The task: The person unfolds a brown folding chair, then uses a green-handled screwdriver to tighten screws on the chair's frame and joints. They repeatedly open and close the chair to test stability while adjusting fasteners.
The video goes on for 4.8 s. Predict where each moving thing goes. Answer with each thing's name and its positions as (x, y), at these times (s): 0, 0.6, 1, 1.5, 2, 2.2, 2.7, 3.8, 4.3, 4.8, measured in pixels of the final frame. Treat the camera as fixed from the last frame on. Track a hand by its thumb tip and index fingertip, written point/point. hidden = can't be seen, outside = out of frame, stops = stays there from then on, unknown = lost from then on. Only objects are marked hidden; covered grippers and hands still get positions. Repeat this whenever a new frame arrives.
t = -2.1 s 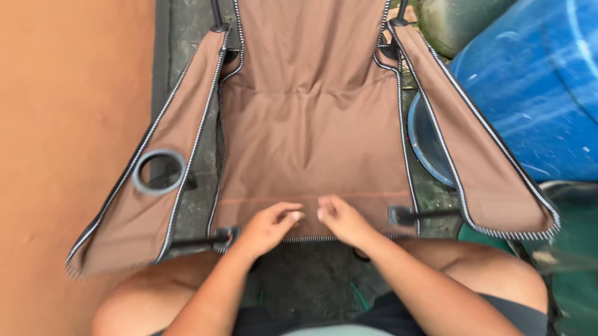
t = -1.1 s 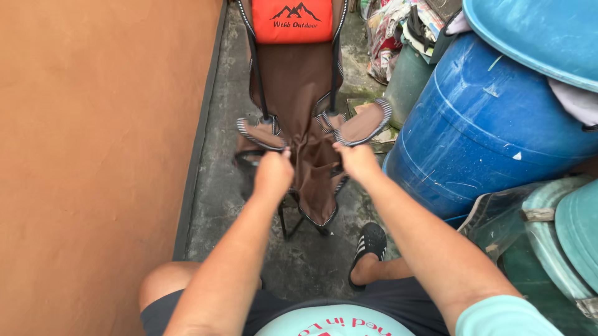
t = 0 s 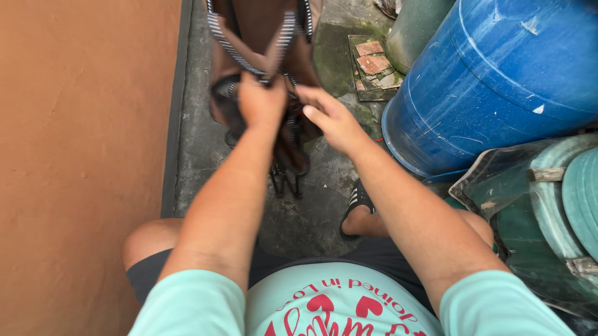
brown folding camping chair: (266, 75) (271, 81) (252, 74) (275, 67) (297, 65) (294, 85) (273, 113) (295, 104) (299, 99) (293, 101)
left hand: (280, 74)/(263, 64) outside (177, 10)/(185, 14) (299, 77)/(286, 73) (311, 68)/(294, 46) (260, 70)/(270, 89) (179, 155)/(203, 173) (199, 178)/(217, 190) (196, 175)/(216, 189) (287, 119)/(285, 123)
right hand: (308, 112)/(301, 94) (313, 181)/(335, 151) (327, 165)/(338, 141) (316, 116)/(327, 83) (323, 39)/(331, 37) (354, 60)/(351, 59) (410, 119)/(394, 115) (406, 156)/(391, 164) (400, 163)/(387, 173) (335, 120)/(330, 123)

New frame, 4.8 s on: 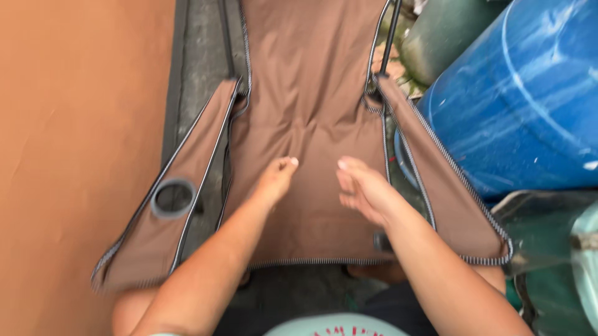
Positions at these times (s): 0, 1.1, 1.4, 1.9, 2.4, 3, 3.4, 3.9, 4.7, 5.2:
green-handled screwdriver: hidden hidden hidden hidden hidden hidden hidden hidden outside (374, 221)
left hand: (294, 160)/(291, 161) outside (310, 63)/(308, 31) (298, 212)/(289, 184) (262, 209)/(244, 180) (404, 244)/(410, 199) outside outside outside (372, 218)/(364, 201)
right hand: (348, 168)/(342, 165) outside (325, 57)/(328, 33) (306, 211)/(309, 184) (341, 203)/(352, 173) (413, 206)/(410, 191) outside unknown

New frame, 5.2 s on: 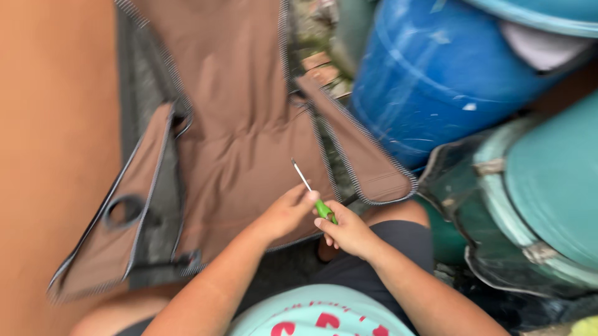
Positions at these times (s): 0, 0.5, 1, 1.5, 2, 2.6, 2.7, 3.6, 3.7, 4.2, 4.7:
brown folding camping chair: (248, 149) (248, 149) (254, 156) (254, 155) (254, 149) (236, 144) (235, 137) (246, 157) (243, 159) (245, 161) (239, 153)
green-handled screwdriver: (317, 200) (374, 212) (414, 190) (407, 186) (378, 163) (284, 181) (290, 194) (319, 242) (319, 237) (300, 204) (291, 210)
left hand: (311, 197)/(307, 185) (175, 251)/(164, 252) (157, 248)/(159, 239) (169, 239)/(173, 228) (195, 200)/(196, 197) (271, 170)/(246, 156) (262, 165)/(247, 153) (229, 162)/(174, 150) (226, 172)/(170, 165) (246, 169)/(215, 139) (232, 159)/(223, 137)
right hand: (319, 221)/(319, 213) (359, 206)/(365, 209) (405, 179)/(400, 186) (392, 177)/(393, 183) (357, 157)/(361, 160) (268, 193)/(268, 167) (276, 204)/(276, 184) (328, 238)/(316, 238) (329, 236)/(316, 238) (320, 213)/(305, 211) (306, 228)/(294, 210)

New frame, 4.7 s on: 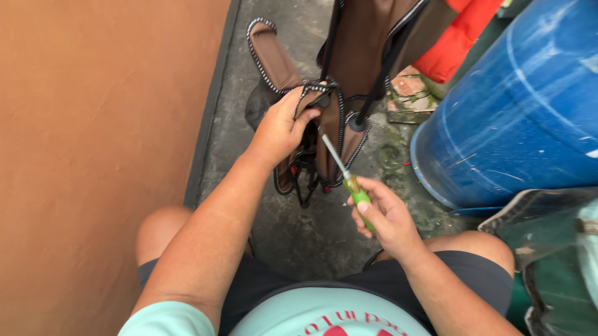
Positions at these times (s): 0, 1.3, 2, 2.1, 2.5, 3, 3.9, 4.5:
green-handled screwdriver: (350, 182) (344, 169) stops
left hand: (317, 111)/(317, 88) (311, 123)/(321, 98) (309, 124)/(319, 97) (309, 125)/(319, 96) (311, 126)/(321, 99) (303, 133)/(285, 104) (327, 135)/(328, 136) (324, 136)/(326, 136)
right hand: (362, 203)/(353, 184) (360, 177)/(340, 172) (359, 174)/(337, 177) (357, 171)/(335, 185) (348, 174)/(335, 185) (351, 178)/(342, 177) (363, 176)/(340, 180) (358, 182)/(343, 180)

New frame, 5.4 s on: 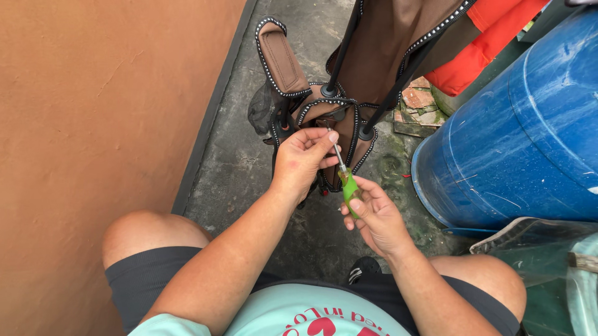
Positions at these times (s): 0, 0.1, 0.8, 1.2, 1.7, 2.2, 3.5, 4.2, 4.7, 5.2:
left hand: (332, 135)/(331, 134) (332, 135)/(331, 134) (331, 130)/(329, 129) (333, 134)/(330, 133) (332, 135)/(329, 134) (331, 134)/(328, 133) (319, 129)/(324, 130) stops
right hand: (357, 201)/(350, 180) (362, 198)/(349, 181) (365, 197)/(350, 179) (366, 198)/(351, 184) (364, 198)/(353, 183) (356, 196)/(349, 182) (353, 201)/(346, 183) (348, 203)/(341, 182) stops

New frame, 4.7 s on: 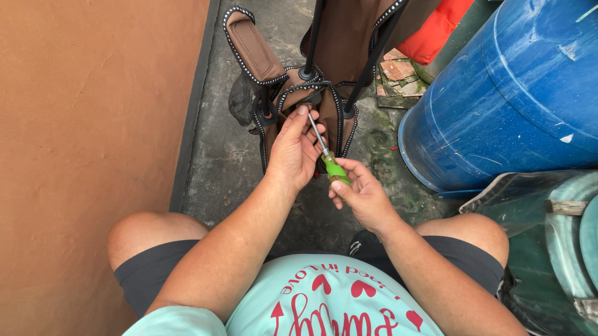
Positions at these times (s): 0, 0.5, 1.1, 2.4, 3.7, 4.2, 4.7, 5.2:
green-handled screwdriver: (328, 157) (328, 156) (327, 158) (325, 158) (329, 167) (330, 167) (333, 171) (407, 190)
small metal screw: hidden hidden hidden hidden (303, 107) (305, 110) (301, 116) (372, 185)
left hand: (300, 109)/(307, 109) (302, 110)/(307, 110) (299, 110)/(308, 110) (300, 109)/(307, 109) (298, 110)/(312, 109) (299, 111)/(308, 109) (300, 117)/(308, 120) (369, 183)/(368, 187)
right hand: (338, 182)/(332, 163) (336, 183)/(333, 161) (336, 183)/(331, 164) (332, 188)/(329, 162) (332, 195)/(334, 169) (334, 195)/(335, 170) (336, 199)/(335, 177) (384, 201)/(384, 191)

